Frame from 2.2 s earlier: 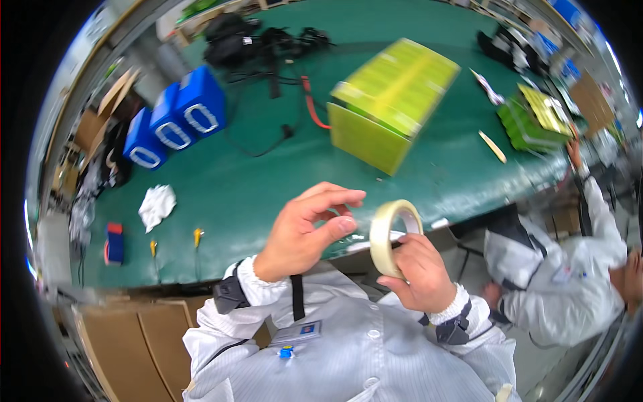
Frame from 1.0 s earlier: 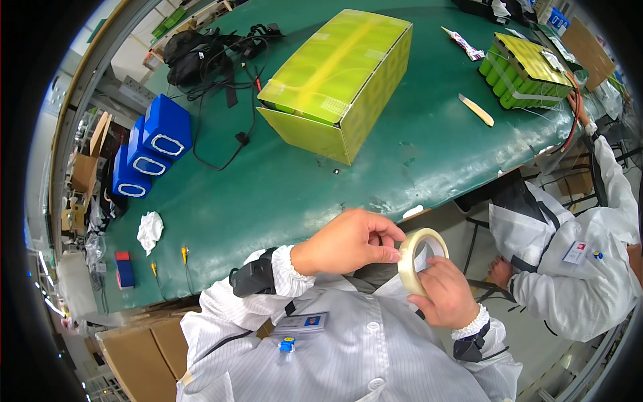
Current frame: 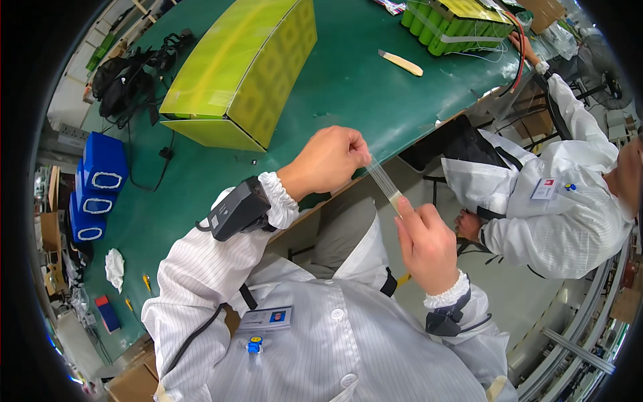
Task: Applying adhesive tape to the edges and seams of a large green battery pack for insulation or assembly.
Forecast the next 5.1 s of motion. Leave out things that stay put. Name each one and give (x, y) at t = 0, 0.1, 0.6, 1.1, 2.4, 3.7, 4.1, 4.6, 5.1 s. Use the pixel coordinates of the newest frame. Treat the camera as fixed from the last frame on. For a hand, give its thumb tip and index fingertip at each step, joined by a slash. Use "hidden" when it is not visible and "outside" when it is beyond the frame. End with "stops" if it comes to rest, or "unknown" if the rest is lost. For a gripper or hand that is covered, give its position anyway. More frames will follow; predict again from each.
roll of clear filament tape: (400, 206) (409, 208) (407, 206) (409, 212) (406, 225) (415, 227) (416, 228) (417, 230) (420, 233)
small knife with cream handle: (401, 62) (401, 62) (401, 62) (401, 62) (401, 62) (426, 186) (408, 196) stops
left hand: (365, 158)/(358, 160) (362, 149)/(355, 151) (360, 152)/(352, 151) (365, 144)/(355, 145) (410, 214)/(418, 227) (404, 204)/(420, 228) (406, 206)/(417, 226) (404, 208)/(418, 225) (409, 212)/(420, 232)
right hand: (400, 223)/(401, 200) (402, 220)/(403, 198) (404, 217)/(402, 196) (408, 222)/(406, 201) (438, 201)/(445, 178) (442, 189)/(430, 179) (434, 202)/(421, 188) stops

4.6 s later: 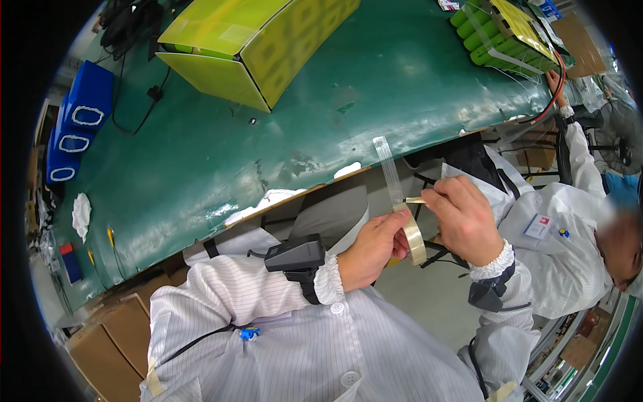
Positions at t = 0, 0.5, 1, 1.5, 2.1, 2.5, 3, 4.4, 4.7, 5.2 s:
roll of clear filament tape: (411, 234) (413, 239) (414, 239) (415, 240) (415, 240) (417, 240) (416, 240) (422, 228) (429, 229) (437, 217)
small knife with cream handle: (416, 200) (416, 201) (412, 205) (410, 206) (410, 208) (410, 208) (406, 209) (454, 257) (455, 255) (459, 242)
left hand: (403, 209)/(413, 229) (407, 214)/(413, 237) (409, 215)/(415, 235) (408, 215)/(415, 236) (409, 214)/(416, 237) (409, 213)/(417, 236) (410, 215)/(416, 237) (430, 230)/(426, 247) (423, 218)/(405, 200) (431, 205)/(419, 200)
right hand: (441, 210)/(430, 193) (443, 213)/(432, 196) (438, 216)/(428, 199) (436, 215)/(426, 201) (436, 219)/(427, 202) (435, 220)/(428, 203) (428, 225)/(425, 208) (421, 261)/(424, 240) (424, 252)/(431, 249) (431, 236)/(438, 235)

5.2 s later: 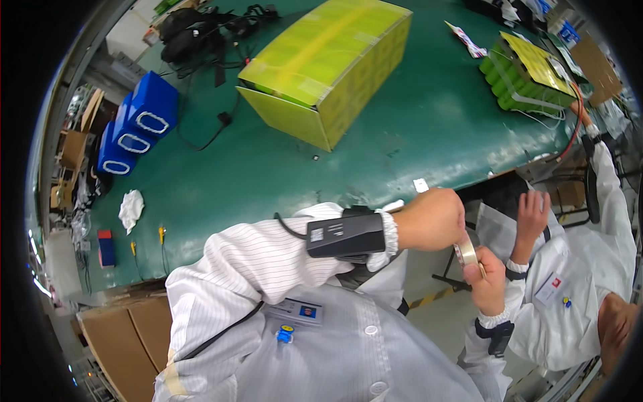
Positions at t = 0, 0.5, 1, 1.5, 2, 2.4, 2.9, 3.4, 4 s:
roll of clear filament tape: (465, 250) (467, 235) (463, 234) (462, 234) (459, 236) (464, 249) (462, 243) (465, 254) (468, 256)
small knife with cream handle: (482, 269) (479, 263) (461, 252) (457, 249) (460, 255) (468, 274) (476, 274) (496, 250) (479, 221)
left hand: (459, 238)/(450, 234) (459, 202)/(451, 198) (439, 174)/(434, 175) (440, 172)/(433, 153) (440, 170)/(427, 158) (450, 252)/(448, 248) (468, 243)/(474, 253) (468, 246)/(475, 256) (473, 247)/(478, 260)
right hand: (459, 267)/(467, 267) (462, 245)/(481, 223) (459, 241)/(465, 220) (456, 242)/(463, 223) (453, 246)/(462, 223) (459, 264)/(470, 239) (464, 267)/(474, 240) (491, 259)/(501, 246) (495, 227)/(490, 214)

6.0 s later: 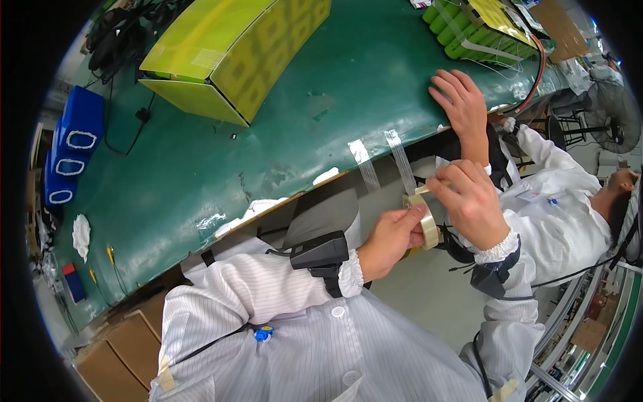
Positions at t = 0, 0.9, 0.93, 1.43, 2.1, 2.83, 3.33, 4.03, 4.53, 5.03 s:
roll of clear filament tape: (423, 221) (423, 221) (423, 221) (423, 220) (423, 240) (379, 234) (341, 250) (338, 257) (336, 258) (370, 263)
small knife with cream handle: (423, 189) (421, 190) (421, 189) (415, 192) (467, 198) (411, 244) (379, 269) (363, 274) (369, 278) (395, 284)
left hand: (420, 203)/(432, 221) (421, 205)/(433, 222) (421, 205)/(433, 222) (421, 210)/(435, 220) (428, 239)/(432, 252) (365, 225)/(367, 242) (303, 210)/(324, 223) (299, 225)/(303, 233) (308, 229)/(304, 234) (318, 180)/(309, 178)
right hand: (444, 198)/(437, 181) (439, 202)/(435, 184) (439, 202)/(435, 184) (432, 208)/(430, 188) (468, 205)/(467, 201) (401, 246)/(381, 242) (360, 280)/(353, 266) (346, 289)/(345, 265) (351, 285)/(348, 267) (376, 280)/(377, 249)

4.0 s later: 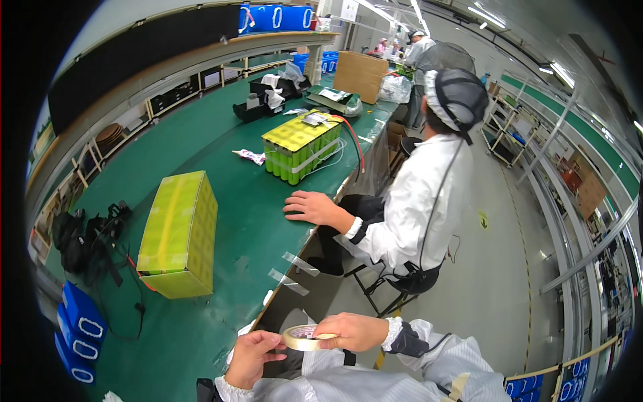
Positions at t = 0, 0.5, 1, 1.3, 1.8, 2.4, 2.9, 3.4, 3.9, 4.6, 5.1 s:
roll of clear filament tape: (306, 338) (304, 337) (327, 328) (319, 317) (314, 314) (313, 316) (318, 319) (319, 323) (324, 328) stops
small knife with cream handle: (325, 336) (331, 335) (350, 328) (346, 314) (338, 306) (335, 312) (345, 316) (353, 309) (316, 305) (307, 308) (305, 310)
strip of clear tape: hidden hidden (273, 313) (275, 299) (272, 294) (270, 295) (263, 297) stops
left hand: (273, 335)/(280, 339) (279, 333)/(280, 339) (265, 303)/(261, 306) (266, 285)/(260, 288) (264, 283)/(258, 287) (259, 282)/(249, 270) (315, 326)/(319, 329) (308, 313)/(322, 319) (314, 314)/(329, 321) stops
right hand: (320, 348)/(314, 339) (324, 345)/(315, 339) (338, 334)/(325, 318) (330, 317)/(319, 305) (322, 310)/(313, 302) (320, 316)/(311, 307) (329, 318)/(319, 308) (340, 315)/(333, 305) (329, 301)/(320, 297) (324, 301)/(309, 297) (323, 306)/(309, 300)

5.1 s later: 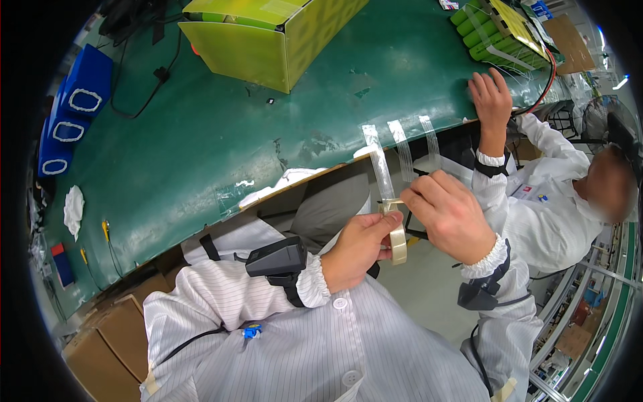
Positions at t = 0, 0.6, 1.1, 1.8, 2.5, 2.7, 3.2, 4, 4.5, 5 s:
roll of clear filament tape: (394, 234) (393, 234) (396, 246) (360, 229) (346, 233) (345, 233) (357, 240) (377, 236) stops
small knife with cream handle: (396, 201) (394, 202) (415, 198) (419, 239) (397, 255) (395, 259) (388, 254) (408, 253) stops
strip of clear tape: hidden hidden hidden hidden hidden hidden (335, 214) (349, 177) stops
left hand: (398, 211)/(404, 229) (396, 213)/(406, 226) (406, 233)/(411, 246) (366, 237)/(376, 234) (305, 224)/(308, 210) (314, 227)/(321, 196) (328, 215)/(325, 212) (329, 137)/(320, 140) (336, 138)/(329, 136) (335, 144)/(331, 140)
right hand: (419, 214)/(413, 195) (416, 221)/(416, 209) (433, 215)/(430, 201) (385, 246)/(392, 244) (357, 283)/(368, 256) (355, 282)/(365, 257) (354, 279)/(371, 256) (377, 261)/(385, 253) (386, 256)/(384, 255) (385, 256)/(383, 255)

